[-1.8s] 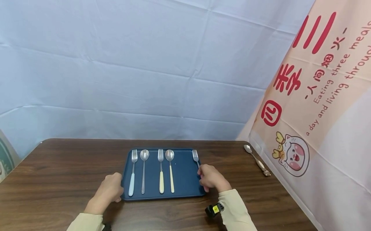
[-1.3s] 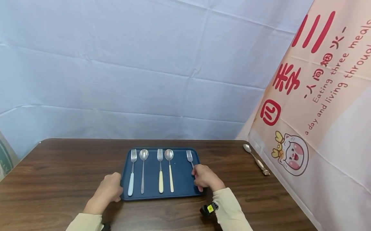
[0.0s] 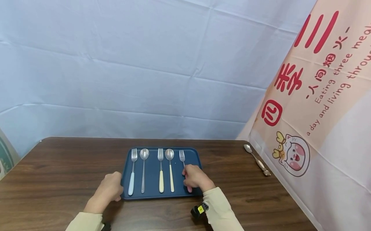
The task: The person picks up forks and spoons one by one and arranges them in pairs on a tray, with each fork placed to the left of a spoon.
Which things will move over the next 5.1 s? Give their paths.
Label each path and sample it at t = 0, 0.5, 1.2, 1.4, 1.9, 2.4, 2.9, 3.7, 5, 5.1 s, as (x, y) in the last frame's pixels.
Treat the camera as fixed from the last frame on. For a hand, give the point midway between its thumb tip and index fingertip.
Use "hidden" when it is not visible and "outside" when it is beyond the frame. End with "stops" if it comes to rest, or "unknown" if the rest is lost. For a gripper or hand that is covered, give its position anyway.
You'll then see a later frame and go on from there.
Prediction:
right hand: (189, 178) (188, 179) (188, 178) (187, 177) (188, 179) (189, 179) (197, 175) (216, 170) (247, 167) (250, 165)

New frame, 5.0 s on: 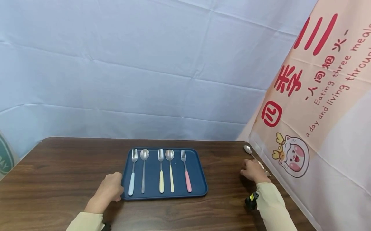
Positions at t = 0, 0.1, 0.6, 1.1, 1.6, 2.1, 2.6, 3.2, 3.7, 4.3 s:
metal spoon with decorative handle: (256, 160) (256, 160) (256, 160) (256, 161) (256, 163) (256, 163) (255, 162) (253, 158) (251, 158) (244, 159)
right hand: (247, 168) (250, 166) (259, 166) (261, 171) (261, 173) (261, 172) (259, 170) (257, 167) (253, 168) (245, 168)

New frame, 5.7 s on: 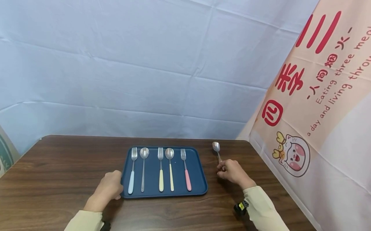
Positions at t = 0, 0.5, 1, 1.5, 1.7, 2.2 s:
metal spoon with decorative handle: (220, 159) (212, 161) (204, 162) (197, 165) stops
right hand: (222, 170) (215, 172) (207, 174) (201, 177) (199, 178) (198, 180)

